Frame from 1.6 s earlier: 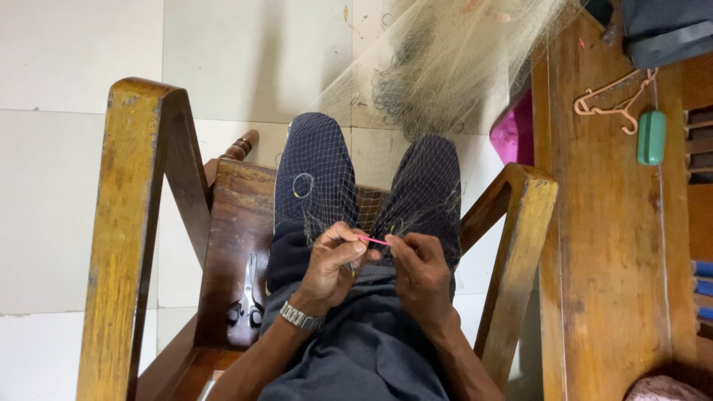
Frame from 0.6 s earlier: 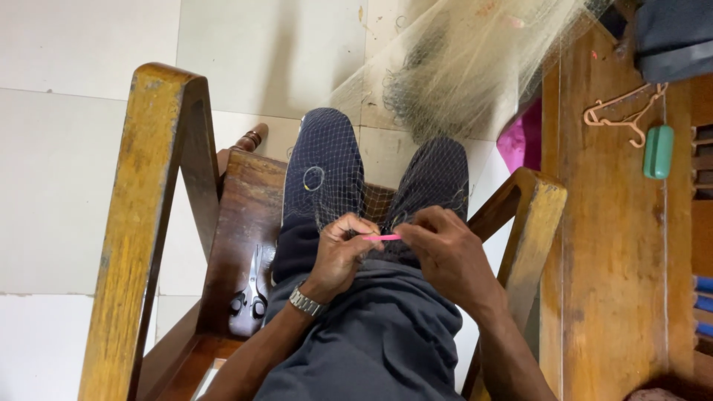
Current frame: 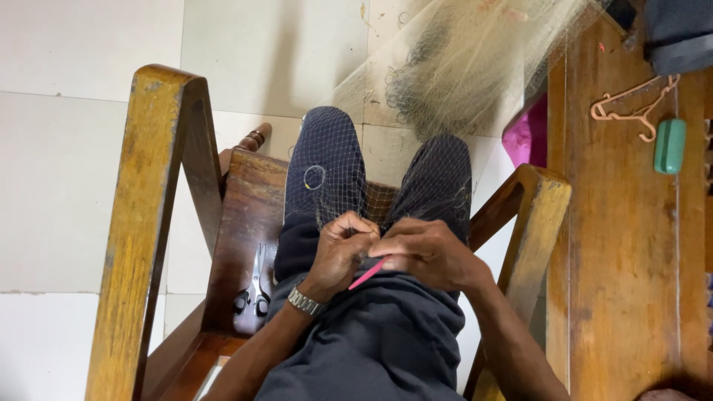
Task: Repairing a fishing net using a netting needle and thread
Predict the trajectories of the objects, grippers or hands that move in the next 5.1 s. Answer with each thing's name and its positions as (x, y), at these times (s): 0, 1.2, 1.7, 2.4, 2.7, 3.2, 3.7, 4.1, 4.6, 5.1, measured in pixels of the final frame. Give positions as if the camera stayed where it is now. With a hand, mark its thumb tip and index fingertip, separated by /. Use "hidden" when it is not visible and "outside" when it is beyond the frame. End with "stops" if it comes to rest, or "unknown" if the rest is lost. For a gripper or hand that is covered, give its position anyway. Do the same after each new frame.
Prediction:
pink netting needle: (375, 268) hidden (201, 357) (187, 276) (187, 273) (184, 277) (172, 313) (395, 211) (395, 241) (382, 240)
left hand: (379, 238)/(371, 236) (370, 265)/(360, 259) (366, 248)/(355, 245) (367, 261)/(358, 253) (366, 264)/(356, 253) (367, 256)/(353, 249) (364, 238)/(352, 242) (372, 244)/(357, 242) (370, 245)/(357, 241) (374, 249)/(361, 243)
right hand: (381, 259)/(370, 256) outside (234, 352)/(215, 344) (212, 274)/(192, 274) (216, 273)/(193, 270) (215, 277)/(192, 277) (212, 300)/(194, 303) (420, 205)/(402, 203) (418, 244)/(404, 239) (394, 246)/(390, 230)

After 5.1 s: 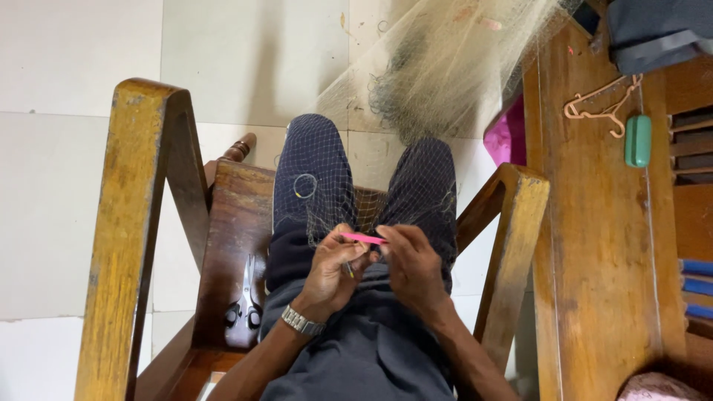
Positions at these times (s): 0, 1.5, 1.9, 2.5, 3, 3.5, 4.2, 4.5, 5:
pink netting needle: (371, 239) (382, 246) (388, 253) (365, 242) outside outside (310, 369) (332, 336) (363, 301)
fine mesh fishing net: (411, 146) (421, 144) stops
left hand: (364, 249)/(350, 244) (362, 247)/(348, 245) (364, 246)/(350, 244) (370, 253)/(356, 252) (369, 257)/(354, 253) (369, 265)/(370, 243) (353, 245)/(351, 239) (361, 246)/(354, 237) (355, 243)/(351, 235)
right hand: (383, 245)/(378, 229) (393, 250)/(393, 235) (402, 254)/(404, 241) (377, 248)/(375, 232) outside outside (319, 373)/(309, 363) (348, 330)/(342, 327) (373, 299)/(376, 297)

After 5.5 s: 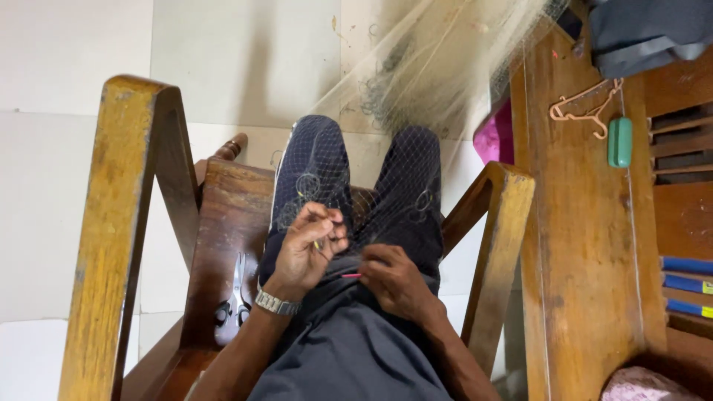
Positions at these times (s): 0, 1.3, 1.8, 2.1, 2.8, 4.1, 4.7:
pink netting needle: (355, 275) (363, 323) (385, 309) (346, 370) (396, 219) (307, 376) (316, 391)
fine mesh fishing net: (405, 136) (405, 136) (405, 139) (405, 144) (404, 145) (392, 143) (393, 146)
left hand: (332, 226)/(325, 221) (342, 235)/(338, 224) (341, 245)/(331, 234) (335, 239)/(329, 232) (344, 245)/(332, 232) (342, 240)/(333, 236) (337, 247)/(327, 240)
right hand: (363, 278)/(361, 276) (367, 321)/(363, 321) (389, 306)/(387, 305) (360, 358)/(349, 356) (416, 223)/(404, 221) (321, 364)/(311, 360) (330, 377)/(320, 375)

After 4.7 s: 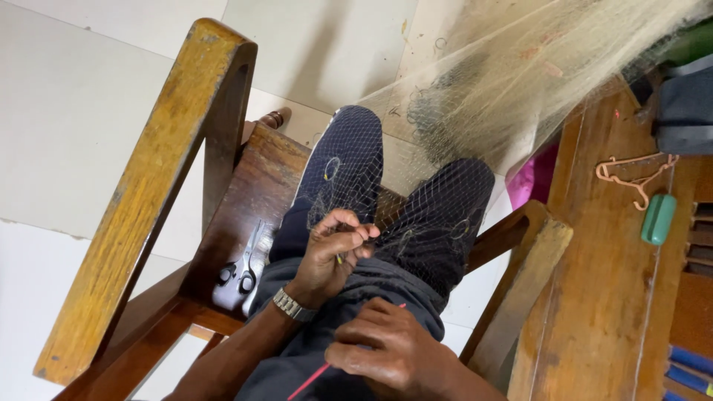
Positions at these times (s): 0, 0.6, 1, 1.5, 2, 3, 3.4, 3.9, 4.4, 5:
pink netting needle: (324, 369) outside (368, 350) outside outside (273, 353) (412, 249) (360, 363) (406, 312) (406, 310)
fine mesh fishing net: (448, 154) (460, 167) (476, 170) (474, 170) (465, 168) (463, 162) (453, 159) (446, 157) (465, 159) (478, 163)
left hand: (363, 237)/(356, 228) (375, 262)/(374, 244) (372, 241)/(362, 233) (375, 256)/(363, 247) (381, 265)/(363, 254) (377, 256)/(355, 250) (380, 260)/(360, 250) (374, 262)/(358, 249) (383, 274)/(386, 262) (389, 266)/(383, 259)
right hand: (343, 359)/(329, 355) outside/(337, 394) (389, 344)/(376, 343) outside outside/(287, 393) (300, 344)/(302, 328) (430, 249)/(421, 249) (383, 346)/(370, 349) (423, 318)/(414, 311) (419, 313)/(411, 305)

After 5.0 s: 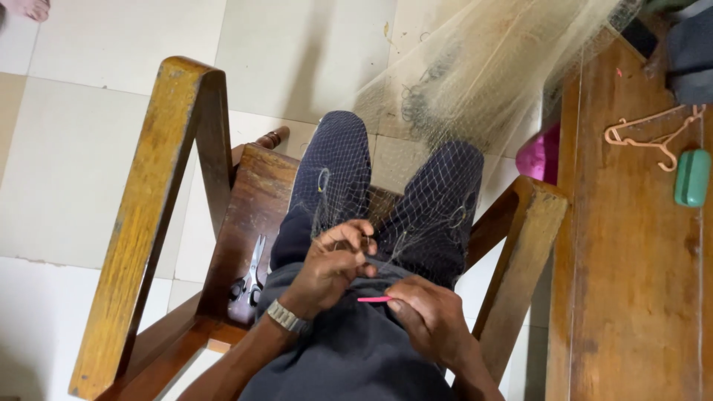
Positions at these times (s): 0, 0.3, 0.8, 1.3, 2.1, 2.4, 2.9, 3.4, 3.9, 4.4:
pink netting needle: (381, 300) (377, 316) (416, 337) (347, 266) (340, 268) (278, 315) (237, 334) (249, 334) (231, 341) (196, 334)
fine mesh fishing net: (437, 145) (437, 148) (461, 159) (399, 126) (389, 127) (386, 133) stops
left hand: (365, 259)/(357, 253) (364, 262)/(351, 254) (372, 265)/(358, 261) (321, 220)/(299, 214) (323, 218)/(305, 211) (317, 230)/(309, 218) (328, 232)/(323, 222) (329, 229)/(320, 221) (327, 231)/(320, 219) (320, 231)/(310, 220)
right hand: (393, 301)/(388, 294) (391, 314)/(387, 308) (426, 336)/(419, 328) (356, 265)/(354, 265) (348, 267)/(350, 268) (288, 307)/(292, 309) (260, 324)/(258, 327) (272, 324)/(269, 330) (249, 328)/(252, 333) (219, 315)/(219, 323)

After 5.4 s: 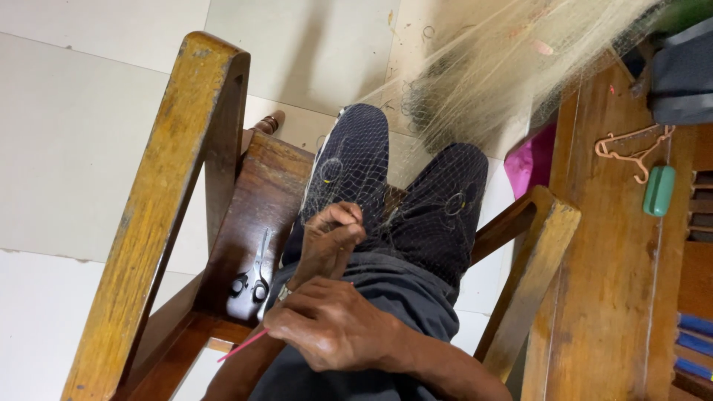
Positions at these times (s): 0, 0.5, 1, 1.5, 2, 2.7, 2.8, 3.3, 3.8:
pink netting needle: (255, 338) (262, 329) (401, 212) (397, 226) (398, 226) (336, 332) (329, 366) (323, 329) (313, 362)
left hand: (359, 229)/(351, 228) (356, 223)/(346, 222) (369, 228)/(363, 221) (371, 230)/(364, 223) (373, 231)/(368, 224) (377, 235)/(370, 236) (375, 235)/(366, 235) (374, 240)/(365, 237) (373, 241)/(363, 237)
right hand: (275, 321)/(272, 327) (283, 315)/(276, 319) (416, 212)/(409, 207) (413, 228)/(405, 225) (410, 222)/(407, 220) (349, 300)/(346, 303) (349, 350)/(334, 342) (337, 322)/(331, 321) (324, 356)/(319, 353)

